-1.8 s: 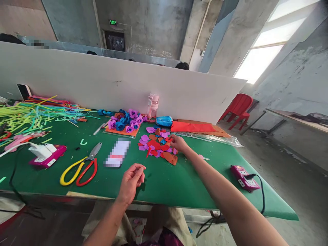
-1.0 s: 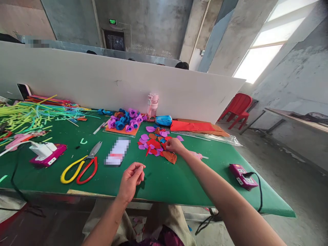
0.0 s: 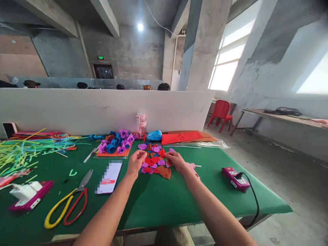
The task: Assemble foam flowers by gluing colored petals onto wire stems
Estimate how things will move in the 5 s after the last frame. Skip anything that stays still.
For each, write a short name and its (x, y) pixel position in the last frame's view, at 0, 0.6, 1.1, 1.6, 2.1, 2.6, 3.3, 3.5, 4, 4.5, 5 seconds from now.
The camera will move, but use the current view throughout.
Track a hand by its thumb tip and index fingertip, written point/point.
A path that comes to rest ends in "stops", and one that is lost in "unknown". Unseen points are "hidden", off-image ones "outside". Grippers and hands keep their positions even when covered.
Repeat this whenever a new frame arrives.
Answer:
red foam petal: (162, 154) (155, 160) (153, 158) (156, 158) (159, 175) (160, 186) (158, 186) stops
pink hot glue gun: (192, 167) (192, 167) (192, 167) (192, 167) (192, 167) (192, 167) (195, 168) (197, 177) (176, 184) (171, 187) (169, 187)
thin flower stem: (148, 154) (153, 164) hidden hidden hidden hidden hidden hidden hidden hidden hidden
left hand: (148, 153)/(146, 156) (154, 160)/(152, 162) (149, 158)/(147, 159) (152, 160)/(151, 161) (160, 174)/(156, 174) (160, 181)/(156, 180) (156, 183)/(158, 180) stops
right hand: (164, 154)/(165, 157) (156, 162)/(157, 165) (163, 157)/(162, 157) (156, 158)/(157, 160) (160, 177)/(160, 177) (199, 168)/(199, 173) (198, 175)/(202, 175) (198, 186)/(197, 185) (175, 193)/(176, 195) (170, 196)/(171, 199) (169, 198)/(169, 200)

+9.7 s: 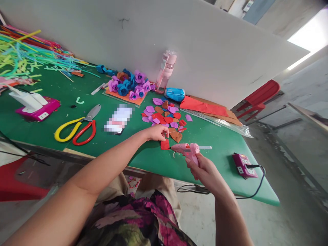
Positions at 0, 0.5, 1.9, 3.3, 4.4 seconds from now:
red foam petal: (165, 145) (165, 145) (167, 115) (179, 106) (180, 106)
pink hot glue gun: (191, 150) (189, 150) (207, 139) stops
left hand: (164, 141)/(168, 139) (164, 141)/(168, 139) (169, 110)/(171, 106) (173, 115)/(169, 116) (172, 116)/(167, 117)
right hand: (187, 157)/(182, 156) (185, 157)/(183, 159) (167, 111)/(165, 116) (183, 105)/(178, 107) (183, 105)/(180, 107)

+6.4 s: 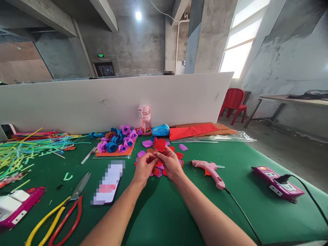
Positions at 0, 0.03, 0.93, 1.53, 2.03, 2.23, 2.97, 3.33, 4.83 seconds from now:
red foam petal: (160, 145) (160, 145) (154, 149) (154, 149) (152, 148) stops
thin flower stem: (155, 152) (155, 152) (152, 158) (152, 159) (155, 163) (155, 163) (155, 164) (155, 164) (153, 162)
left hand: (161, 157)/(157, 160) (161, 157)/(158, 160) (152, 153)/(154, 150) (153, 154)/(153, 153) (150, 153)/(148, 153) stops
right hand: (156, 153)/(159, 148) (157, 153)/(159, 148) (153, 158)/(157, 151) (154, 158)/(156, 151) (152, 158)/(155, 159) (152, 158)/(155, 159) (151, 160)/(155, 160) (152, 161)/(155, 160) (152, 164)/(155, 162)

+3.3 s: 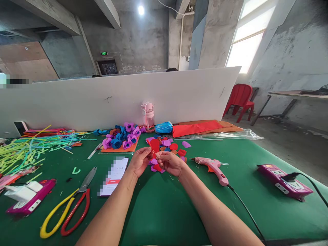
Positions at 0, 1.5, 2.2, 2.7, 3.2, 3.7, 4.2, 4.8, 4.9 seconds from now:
thin flower stem: (158, 160) (156, 158) (156, 157) (156, 157) (156, 156) (156, 156) (155, 156) (158, 153) (158, 153)
right hand: (155, 157)/(158, 156) (155, 159)/(158, 157) (156, 158)/(158, 156) (156, 159)/(158, 157) (155, 156)/(158, 157) (155, 154)/(157, 156) (155, 155)/(157, 157) (160, 146)/(156, 148) (159, 146)/(154, 148)

